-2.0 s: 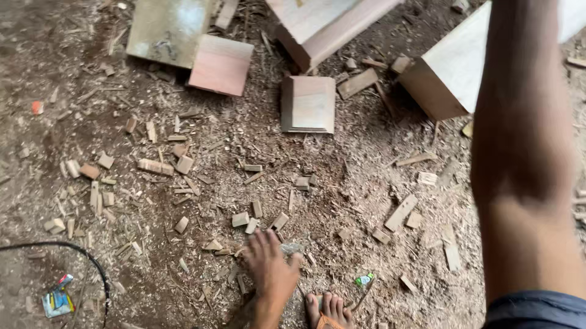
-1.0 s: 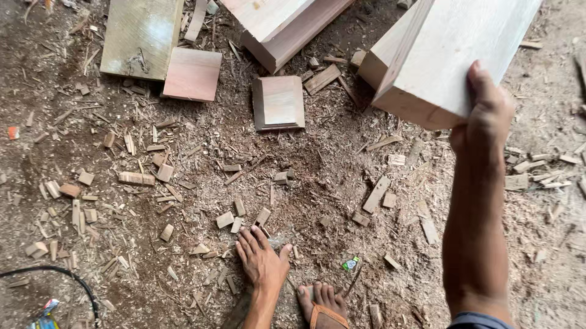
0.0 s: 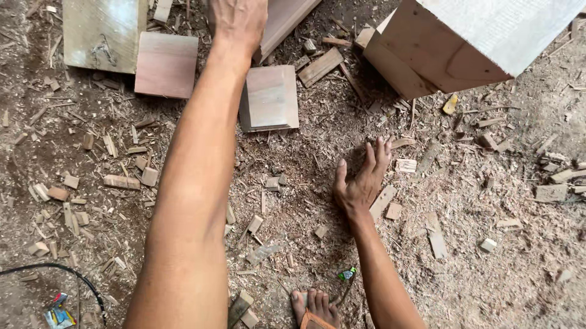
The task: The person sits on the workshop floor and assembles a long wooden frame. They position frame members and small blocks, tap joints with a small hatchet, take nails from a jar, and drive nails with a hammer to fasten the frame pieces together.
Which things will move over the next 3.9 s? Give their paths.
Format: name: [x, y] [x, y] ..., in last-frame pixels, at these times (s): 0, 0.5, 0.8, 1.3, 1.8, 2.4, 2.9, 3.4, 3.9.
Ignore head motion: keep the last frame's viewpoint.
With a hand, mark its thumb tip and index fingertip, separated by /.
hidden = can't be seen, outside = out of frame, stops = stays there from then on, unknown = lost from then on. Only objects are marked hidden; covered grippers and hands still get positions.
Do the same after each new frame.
long wooden frame: [253, 29] [249, 46] [216, 95] [201, 199] outside [123, 307] [127, 283] outside outside
right hand: [343, 159]/[370, 142] [345, 160]/[364, 143] [347, 160]/[361, 145] [272, 148]/[260, 127] [206, 212]/[158, 224] [142, 222]/[122, 225] [121, 249]/[115, 251] unknown

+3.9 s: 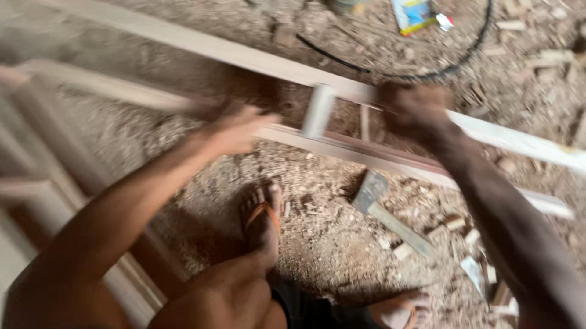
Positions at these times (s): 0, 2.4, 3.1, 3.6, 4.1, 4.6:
long wooden frame: [316, 114] [220, 71] [237, 79] [235, 67] [272, 70] [244, 75]
beveled square wooden block: hidden [527, 161] [437, 105] [439, 117] [422, 119] [430, 121]
left hand: [267, 129]/[263, 137] [370, 136]/[391, 125] [367, 139]/[371, 130] [391, 151]/[462, 95] [392, 152]/[450, 99] [407, 156]/[456, 98]
right hand: [386, 97]/[395, 111] [527, 147]/[551, 143] [426, 114]/[434, 118] [439, 130]/[434, 132] [388, 268]/[395, 265] [334, 236]/[343, 232]

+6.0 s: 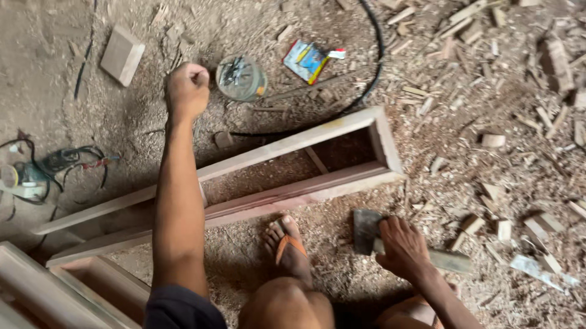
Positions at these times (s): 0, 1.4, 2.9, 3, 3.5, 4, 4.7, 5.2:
long wooden frame: [229, 187] [229, 187] [270, 196] [271, 197] [284, 181] [268, 148] [239, 162] [225, 170]
beveled square wooden block: [385, 142] [385, 142] [389, 154] [389, 152] [390, 143] [388, 142] [389, 138] [393, 146]
small hatchet with wooden handle: [385, 242] [379, 242] [465, 219] [467, 214] [496, 210] [528, 185] [476, 157] [461, 189]
left hand: [210, 69]/[210, 70] [225, 54]/[222, 58] [422, 162]/[413, 160] [419, 162]/[410, 160] [416, 168]/[409, 162] [412, 167]/[408, 162] [415, 167]/[405, 167] [397, 160]/[418, 153]
right hand: [383, 253]/[387, 232] [382, 260]/[387, 239] [426, 230]/[432, 239] [426, 226]/[432, 234] [452, 231]/[457, 234] [471, 204]/[478, 203] [453, 180]/[456, 184] [424, 209]/[429, 209]

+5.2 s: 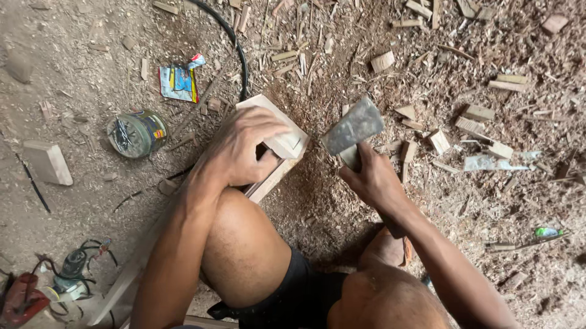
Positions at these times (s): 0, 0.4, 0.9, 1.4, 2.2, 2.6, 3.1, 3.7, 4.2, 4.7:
long wooden frame: [169, 219] [175, 220] [176, 215] [172, 218] [174, 217] [177, 210] [194, 188] [188, 193] [181, 200] [181, 201]
beveled square wooden block: [285, 126] [295, 124] [302, 121] [301, 118] [303, 120] [303, 122] [297, 127] [300, 127] [300, 132] [297, 133]
small hatchet with wooden handle: [355, 139] [356, 147] [343, 133] [322, 132] [327, 132] [327, 128] [341, 114] [439, 58] [339, 131] [387, 112]
left hand: [274, 151]/[291, 133] [269, 128]/[286, 132] [280, 134]/[284, 138] [274, 133]/[274, 141] [279, 133]/[280, 135] [276, 138]/[280, 142] [279, 134]/[288, 134] [278, 139]/[286, 136] [277, 133]/[286, 141] [280, 138]/[286, 142]
right hand: [346, 165]/[353, 162] [343, 175]/[353, 173] [315, 159]/[331, 152] [296, 160]/[317, 154] [297, 159]/[315, 149] [303, 159]/[318, 148] [360, 136]/[362, 134] [377, 106]/[377, 116] [352, 142]/[355, 146] [358, 145]/[362, 155]

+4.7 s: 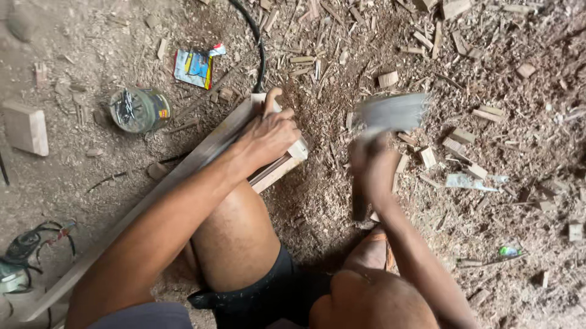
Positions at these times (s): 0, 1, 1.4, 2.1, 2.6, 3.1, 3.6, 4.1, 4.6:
long wooden frame: [169, 187] [149, 209] [187, 183] [253, 177] [230, 170] [194, 209] [214, 197] [221, 190] [60, 252]
beveled square wooden block: [293, 140] [285, 141] [282, 139] [282, 142] [279, 141] [280, 147] [286, 150] [287, 147] [276, 135]
small hatchet with wooden handle: [385, 123] [332, 152] [335, 164] [365, 171] [366, 153] [363, 157] [368, 158] [318, 178] [355, 168]
left hand: [284, 135]/[289, 140] [285, 134]/[286, 136] [254, 131]/[280, 94] [246, 128]/[272, 89] [251, 130]/[278, 108] [261, 125]/[284, 107] [277, 114]/[291, 105] [283, 112]/[283, 110] [231, 98]/[228, 80]
right hand: [356, 150]/[357, 161] [332, 178]/[334, 174] [321, 191]/[334, 191] [344, 183]/[350, 183] [356, 163]/[351, 167] [354, 143]/[353, 155] [354, 148]/[352, 159] [327, 189]/[322, 165] [339, 187]/[339, 183]

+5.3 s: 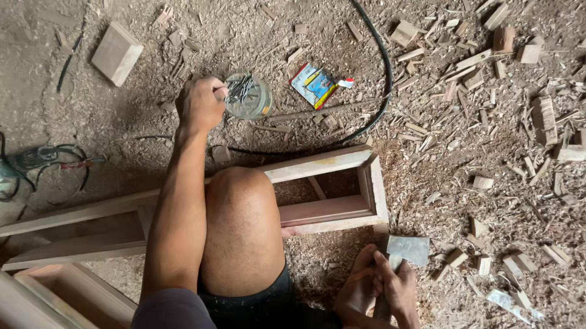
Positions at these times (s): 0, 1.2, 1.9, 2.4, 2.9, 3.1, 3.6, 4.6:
long wooden frame: [151, 219] [151, 219] [151, 219] [305, 211] [293, 216] [264, 218] [234, 215] [237, 227]
small hatchet with wooden handle: [403, 256] [400, 260] [406, 253] [407, 225] [416, 226] [426, 223] [413, 187] [423, 263]
left hand: [222, 91]/[222, 90] [237, 78]/[237, 72] [351, 142]/[350, 142] [379, 147]/[379, 153] [308, 131]/[301, 136] [221, 134]/[216, 140] [184, 187]/[179, 182] [182, 200]/[180, 191]
right hand: [379, 257]/[381, 273] [379, 259]/[380, 275] [378, 251]/[382, 260] [370, 225]/[381, 226] [380, 231]/[393, 233] [387, 223]/[397, 223] [368, 196]/[383, 190] [376, 254]/[389, 258]

